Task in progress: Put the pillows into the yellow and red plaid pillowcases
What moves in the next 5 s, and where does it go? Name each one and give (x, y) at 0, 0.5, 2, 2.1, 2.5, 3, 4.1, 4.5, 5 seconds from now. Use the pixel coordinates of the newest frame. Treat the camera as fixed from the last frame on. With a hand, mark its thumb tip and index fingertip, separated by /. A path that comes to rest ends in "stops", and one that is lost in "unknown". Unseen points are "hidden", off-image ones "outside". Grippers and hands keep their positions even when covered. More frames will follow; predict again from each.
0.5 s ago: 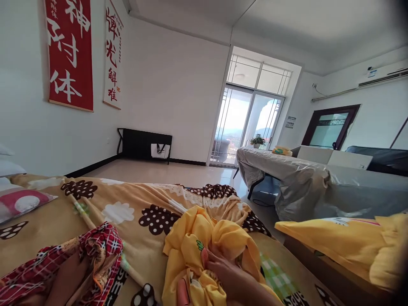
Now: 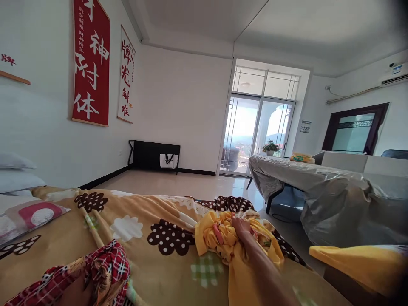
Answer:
red plaid pillowcase with dog print: (86, 270) (91, 274) (88, 276) (85, 278) (86, 280) (89, 276) (193, 259) (231, 215) outside
crumpled yellow pillowcase: (237, 242) (241, 209) hidden hidden (239, 212) (242, 224) hidden hidden hidden
left hand: (97, 274)/(94, 285) (96, 273)/(95, 283) (113, 292)/(113, 274) (115, 292)/(115, 274) (114, 292)/(118, 277) (114, 296)/(121, 283) (132, 135)/(133, 137) (110, 111)/(117, 119) (153, 245)/(158, 238)
right hand: (227, 218)/(229, 215) (238, 199)/(239, 193) unknown

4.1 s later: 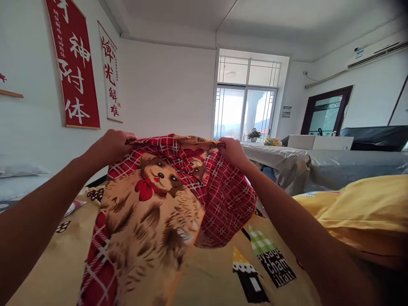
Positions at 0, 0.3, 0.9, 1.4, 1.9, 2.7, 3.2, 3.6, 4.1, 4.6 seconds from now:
red plaid pillowcase with dog print: (175, 200) (190, 177) (198, 239) (194, 238) (169, 253) (171, 266) (169, 265) (168, 265) (149, 247) (176, 228)
left hand: (138, 144)/(138, 144) (127, 134)/(129, 136) (155, 193)/(158, 193) (177, 250)/(186, 239) (112, 225)/(114, 226) unknown
right hand: (220, 147)/(216, 148) (224, 142)/(227, 143) (210, 162)/(215, 167) (211, 200)/(211, 204) (230, 234)/(230, 236) (224, 238)/(225, 239) (229, 229)/(227, 229) unknown

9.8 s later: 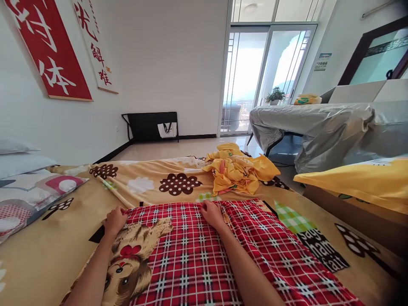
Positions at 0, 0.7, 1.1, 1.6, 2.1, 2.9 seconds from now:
left hand: (124, 214)/(124, 212) (111, 200)/(115, 199) (107, 200)/(109, 202) (103, 200)/(104, 198) (139, 209)/(137, 201) (135, 221)/(139, 213)
right hand: (204, 207)/(202, 209) (206, 199)/(200, 194) (204, 202)/(199, 198) (208, 196)/(205, 194) (199, 209)/(197, 204) (186, 220)/(189, 206)

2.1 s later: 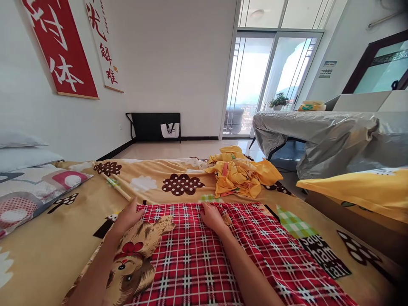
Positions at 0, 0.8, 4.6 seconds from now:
red plaid pillowcase with dog print: (201, 253) (199, 250) (194, 246)
left hand: (143, 206)/(141, 198) (138, 218)/(142, 211) (293, 299)/(292, 300)
right hand: (202, 210)/(199, 205) (189, 220)/(192, 206) (258, 209)/(250, 204)

